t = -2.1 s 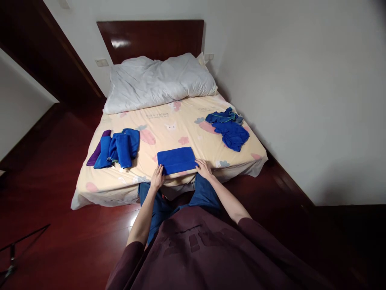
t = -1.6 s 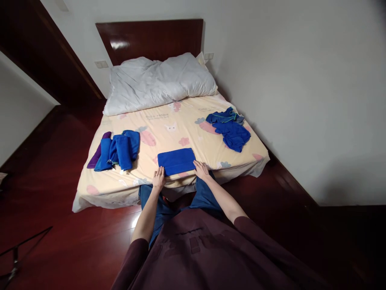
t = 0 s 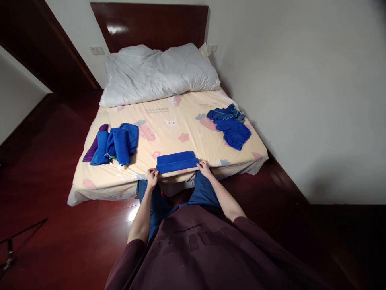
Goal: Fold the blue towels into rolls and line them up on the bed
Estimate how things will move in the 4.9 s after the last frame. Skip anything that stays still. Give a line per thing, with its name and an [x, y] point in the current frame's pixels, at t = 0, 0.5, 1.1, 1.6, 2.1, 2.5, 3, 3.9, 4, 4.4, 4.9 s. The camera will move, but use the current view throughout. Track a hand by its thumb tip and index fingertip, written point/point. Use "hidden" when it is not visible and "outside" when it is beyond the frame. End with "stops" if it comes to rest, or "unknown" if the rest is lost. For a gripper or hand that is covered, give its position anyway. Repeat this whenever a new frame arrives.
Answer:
left hand: [158, 170]/[158, 172] [158, 169]/[157, 173] [164, 175]/[165, 164] [160, 174]/[164, 166] [157, 170]/[157, 166] [156, 168]/[155, 166] [156, 167]/[155, 165] [164, 172]/[161, 163] [166, 178]/[163, 169] [171, 166]/[170, 169] [167, 157]/[166, 163]
right hand: [196, 162]/[198, 167] [195, 161]/[197, 166] [192, 167]/[188, 160] [196, 166]/[189, 162] [193, 162]/[193, 160] [193, 159]/[194, 161] [193, 159]/[194, 157] [186, 164]/[184, 158] [188, 162]/[185, 155] [191, 164]/[185, 156] [191, 167]/[187, 159]

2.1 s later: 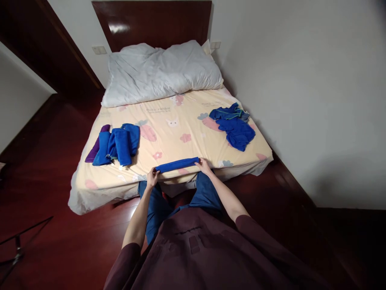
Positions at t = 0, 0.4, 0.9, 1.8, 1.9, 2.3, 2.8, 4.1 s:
blue towel: [177, 164] [177, 164] [177, 164] [176, 164] [174, 165] [177, 165] [178, 162] [125, 138]
left hand: [159, 171]/[158, 168] [158, 170]/[157, 167] [158, 169]/[156, 166] [165, 174]/[162, 164] [168, 180]/[164, 171] [172, 167]/[171, 170] [169, 158]/[168, 165] [134, 140]/[129, 136]
right hand: [195, 164]/[195, 161] [195, 161]/[196, 162] [195, 161]/[196, 158] [188, 165]/[186, 159] [190, 163]/[186, 156] [193, 165]/[186, 157] [193, 168]/[189, 161] unknown

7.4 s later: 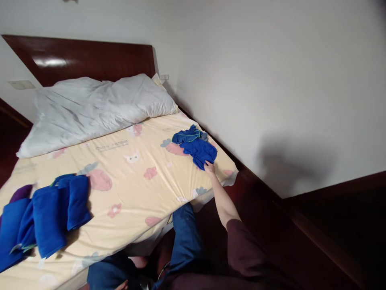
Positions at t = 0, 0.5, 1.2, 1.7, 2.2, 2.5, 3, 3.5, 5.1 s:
blue towel: [201, 152] [202, 153] [171, 207] [166, 215] [155, 230] [148, 251] [149, 255] [150, 248] outside
right hand: [205, 164]/[205, 162] [206, 160]/[206, 156] [147, 271]/[146, 262] outside/[134, 287] [146, 274]/[148, 271] unknown

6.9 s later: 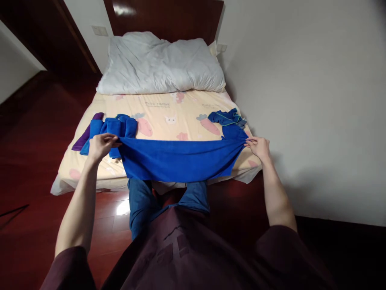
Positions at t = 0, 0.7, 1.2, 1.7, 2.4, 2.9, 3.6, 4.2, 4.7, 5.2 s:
blue towel: [180, 160] [183, 142] [183, 154] [183, 155] [179, 153] [178, 156] [179, 153] stops
left hand: [119, 136]/[116, 138] [136, 154]/[136, 154] [137, 172]/[138, 172] [144, 149]/[145, 144] [145, 140]/[145, 137] [142, 137]/[141, 138] [152, 140]/[147, 135] [150, 139]/[144, 134] [181, 141]/[180, 135] [153, 137]/[148, 133]
right hand: [243, 139]/[245, 141] [233, 148]/[232, 147] [229, 167]/[227, 167] [222, 153]/[221, 150] [220, 138]/[219, 135] [216, 136]/[217, 137] [206, 138]/[207, 133] [211, 136]/[213, 132] [179, 141]/[178, 135] [213, 137]/[215, 133]

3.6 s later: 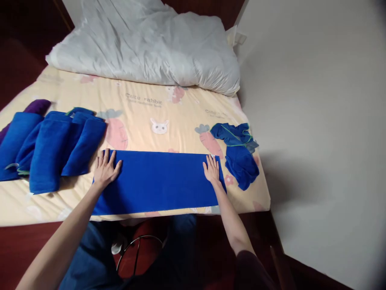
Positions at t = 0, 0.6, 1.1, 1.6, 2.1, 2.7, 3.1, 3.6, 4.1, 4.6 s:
left hand: [121, 161]/[115, 150] [118, 159]/[111, 148] [167, 167]/[168, 156] [125, 155]/[119, 146] [131, 161]/[123, 149] [130, 194]/[125, 180] [92, 214]/[82, 201] [78, 254]/[71, 243] [94, 260]/[80, 245] [94, 259]/[79, 245]
right hand: [204, 162]/[206, 155] [211, 159]/[214, 153] [165, 164]/[164, 154] [213, 162]/[217, 155] [204, 163]/[209, 156] [197, 189]/[200, 178] [224, 195]/[227, 187] [178, 250]/[187, 235] [160, 251]/[160, 241] [161, 227]/[164, 223]

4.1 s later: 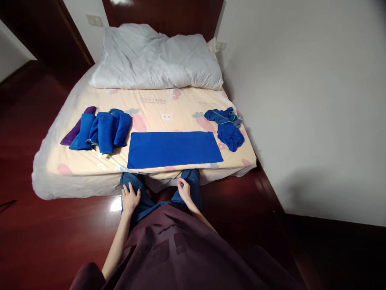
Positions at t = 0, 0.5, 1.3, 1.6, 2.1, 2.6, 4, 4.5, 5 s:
blue towel: [174, 149] [174, 149] [174, 149] [174, 149] [175, 149] [176, 149] [175, 134] [172, 153] [169, 115]
left hand: [139, 189]/[129, 184] [139, 189]/[128, 184] [149, 162]/[150, 163] [172, 133]/[174, 133] [178, 134]/[178, 132] [177, 130]/[176, 129] [137, 106]/[135, 104] [132, 127]/[132, 123] [135, 96]/[134, 93]
right hand: [178, 181]/[177, 178] [176, 169]/[177, 168] [180, 164]/[176, 160] [180, 166]/[177, 161] [180, 165]/[178, 161] [181, 166]/[178, 163] [219, 119]/[221, 118] [219, 130]/[222, 129] [202, 102]/[206, 103]

